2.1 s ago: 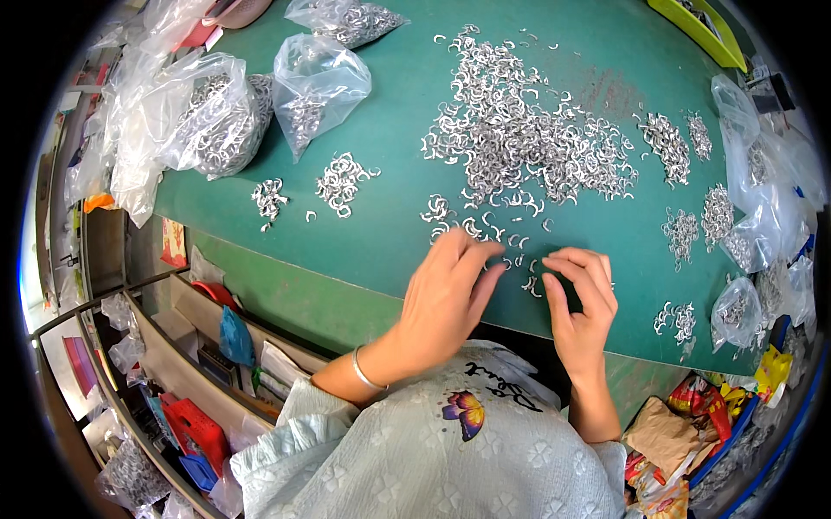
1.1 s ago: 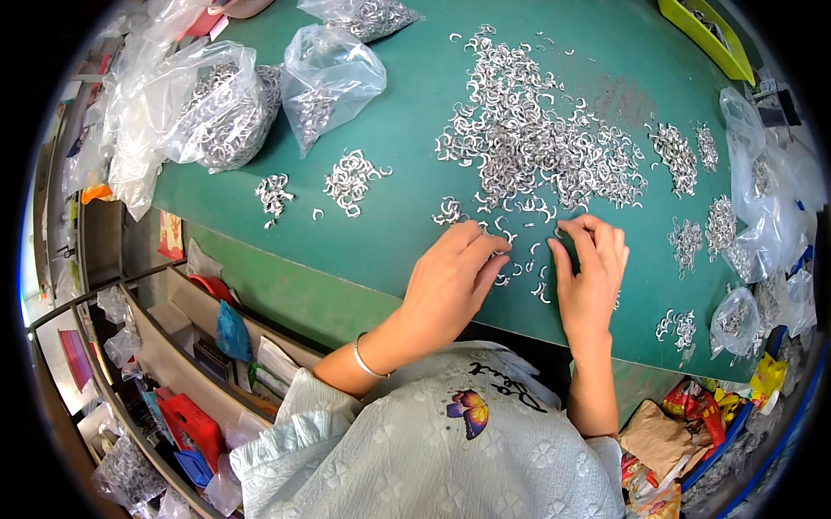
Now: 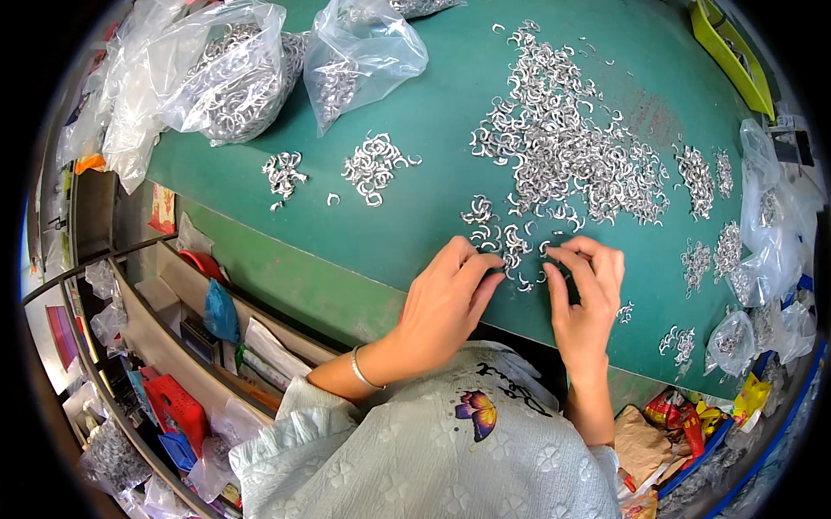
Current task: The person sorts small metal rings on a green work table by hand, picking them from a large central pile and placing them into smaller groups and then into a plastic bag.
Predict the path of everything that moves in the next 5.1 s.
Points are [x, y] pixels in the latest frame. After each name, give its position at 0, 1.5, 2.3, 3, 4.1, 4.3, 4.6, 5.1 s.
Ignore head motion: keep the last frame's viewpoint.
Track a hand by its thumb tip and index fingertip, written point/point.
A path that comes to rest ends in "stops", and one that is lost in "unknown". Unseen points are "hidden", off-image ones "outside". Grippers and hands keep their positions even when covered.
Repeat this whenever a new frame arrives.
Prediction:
handful of silver metal rings: hidden [474, 252] [487, 262] [500, 280] [439, 278] [438, 273] hidden hidden
left hand: [495, 278]/[500, 259] [463, 236]/[497, 212] [491, 265]/[515, 233] [513, 283]/[535, 254] [444, 254]/[465, 234] [467, 267]/[483, 246] [474, 272]/[476, 262] [498, 267]/[499, 249]
right hand: [545, 268]/[551, 254] [478, 322]/[483, 302] [534, 276]/[542, 265] [623, 280]/[628, 279] [520, 310]/[521, 267] [538, 257]/[547, 238] [534, 238]/[542, 230] [544, 258]/[555, 251]

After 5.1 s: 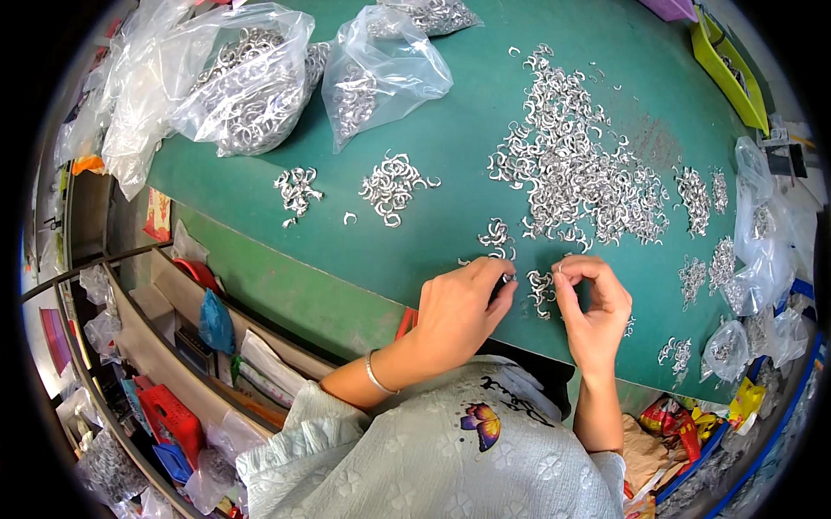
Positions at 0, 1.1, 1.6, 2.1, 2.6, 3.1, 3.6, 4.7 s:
left hand: [509, 286]/[510, 269] [469, 260]/[485, 250] [472, 265]/[516, 284] [471, 283]/[501, 293] [451, 268]/[454, 262] [472, 273]/[469, 259] [495, 287]/[493, 276] [496, 293]/[493, 286]
right hand: [554, 277]/[564, 271] [504, 253]/[514, 242] [486, 332]/[478, 312] [504, 255]/[505, 233] [487, 255]/[490, 242] [523, 273]/[528, 265] [530, 285]/[533, 275] [525, 276]/[529, 266]

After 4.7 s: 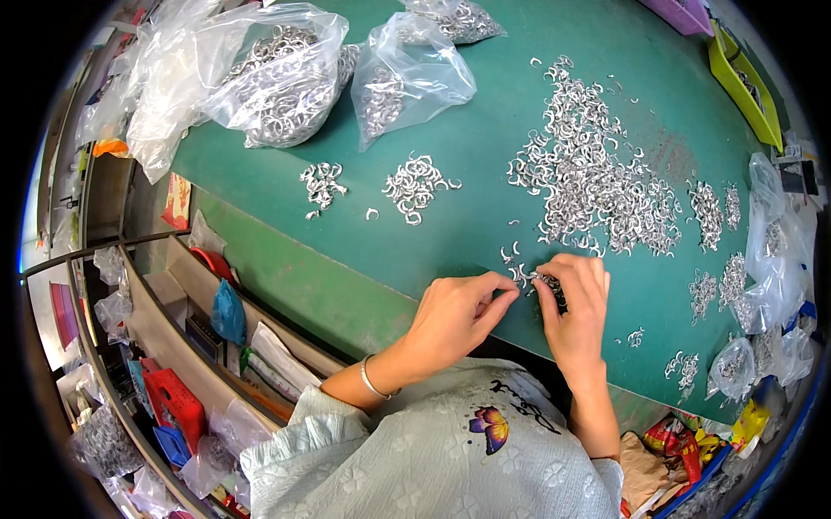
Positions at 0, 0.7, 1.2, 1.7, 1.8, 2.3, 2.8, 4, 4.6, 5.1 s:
handful of silver metal rings: hidden [517, 325] [550, 347] hidden hidden hidden hidden [514, 379] [496, 338] [478, 298]
left hand: [509, 296]/[507, 288] [516, 289]/[546, 301] [549, 329]/[574, 315] [558, 340]/[572, 332] [555, 336]/[562, 333] [545, 349]/[568, 349] [549, 356]/[574, 349] [527, 344]/[528, 387] [519, 361]/[534, 372] [451, 257]/[506, 251]
right hand: [539, 280]/[543, 270] [527, 332]/[527, 327] [547, 358]/[547, 348] [519, 346]/[527, 327] [517, 352]/[523, 334] [528, 345]/[529, 335] [519, 356]/[521, 344] [581, 386]/[574, 370] [569, 308]/[575, 289] [568, 331]/[573, 316]

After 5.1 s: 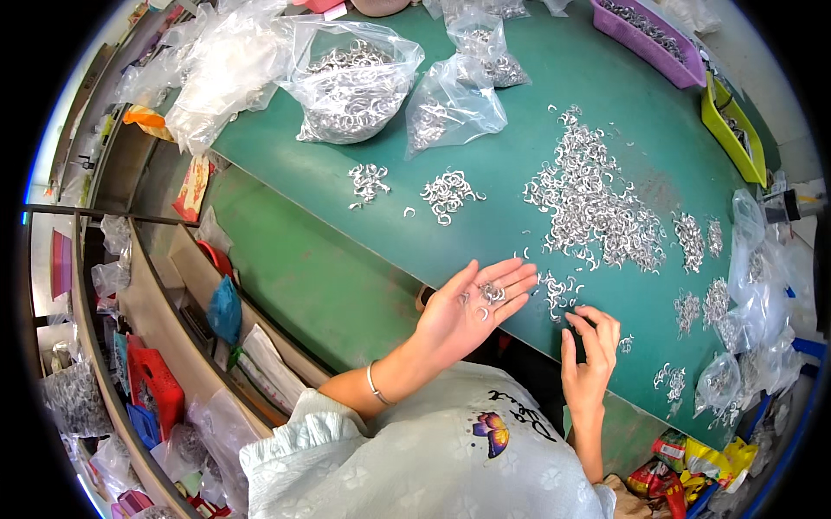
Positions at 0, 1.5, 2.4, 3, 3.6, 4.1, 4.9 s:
handful of silver metal rings: [490, 295] [455, 205] hidden hidden hidden hidden hidden
tiny cluster of thin metal rings: [627, 343] [620, 338] hidden hidden [698, 217] hidden hidden
left hand: [471, 256]/[516, 258] [472, 198]/[485, 185] [568, 344]/[589, 372] [541, 389]/[550, 397] [709, 205]/[708, 217] [713, 224]/[716, 219] [708, 293]/[719, 282]
right hand: [566, 334]/[570, 319] [612, 344]/[630, 327] [578, 374]/[592, 339] [617, 389]/[625, 381] [623, 362]/[631, 354] [624, 363]/[633, 356] [654, 386]/[665, 380]

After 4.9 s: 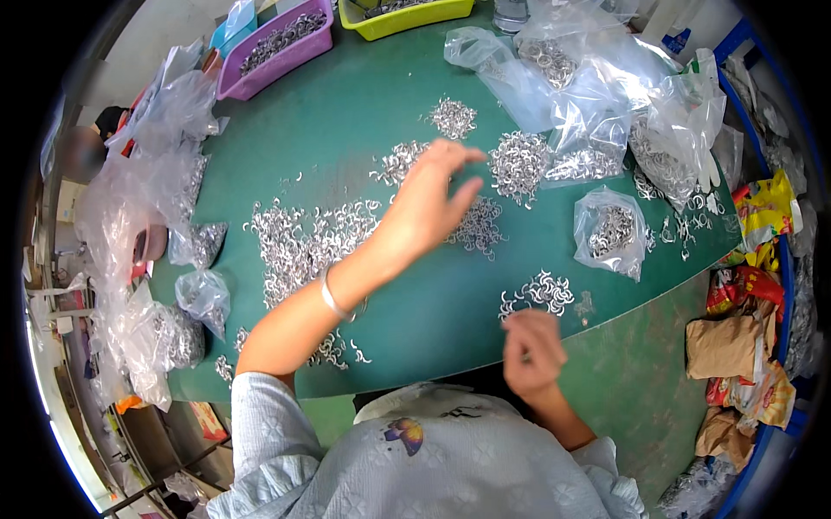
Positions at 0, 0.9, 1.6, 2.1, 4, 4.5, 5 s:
small clear plastic bag of metal rings: [609, 231] [609, 231] [609, 231] [609, 231] [610, 226] [597, 235] [585, 226]
small pile of thick silver open rings: [539, 295] [512, 312] [492, 354] [531, 354] hidden hidden hidden
left hand: [473, 186]/[478, 158] [506, 334]/[549, 351] [516, 331]/[545, 333] [509, 338]/[539, 346] [585, 197]/[582, 189] [575, 187]/[583, 180] [571, 176]/[571, 157]
right hand: [511, 325]/[509, 314] [505, 331]/[497, 288] [505, 392]/[489, 366] [497, 396]/[487, 379] [642, 229]/[636, 235] [634, 232]/[628, 241] [626, 223]/[626, 229]

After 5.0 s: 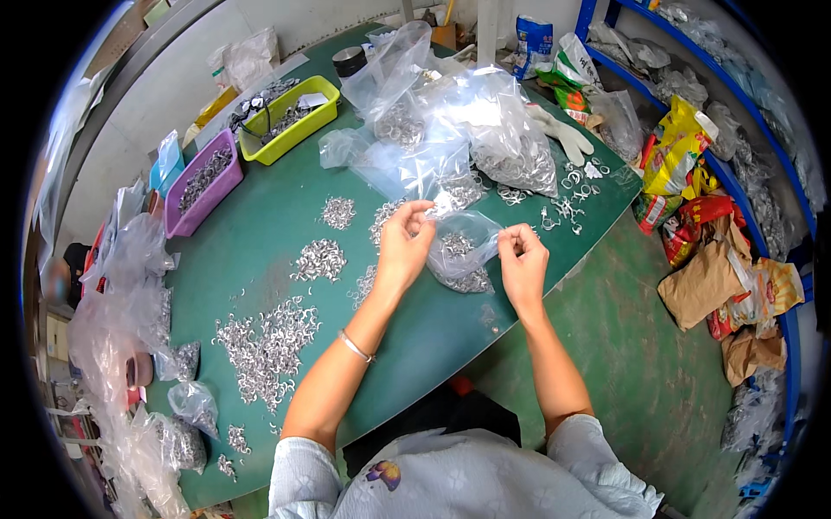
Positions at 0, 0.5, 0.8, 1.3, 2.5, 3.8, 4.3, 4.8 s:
left hand: [434, 218]/[431, 203] [425, 233]/[432, 219] [432, 212]/[436, 199] [413, 330]/[383, 289] [324, 408]/[314, 387] [327, 407]/[319, 396] [323, 410]/[314, 396] [343, 417]/[336, 407]
right hand: [499, 232]/[502, 237] [447, 282]/[458, 271] [463, 257]/[471, 253] [426, 326]/[419, 312] [356, 383]/[332, 372] [361, 378]/[355, 373] [383, 409]/[372, 400] [400, 427]/[388, 423]

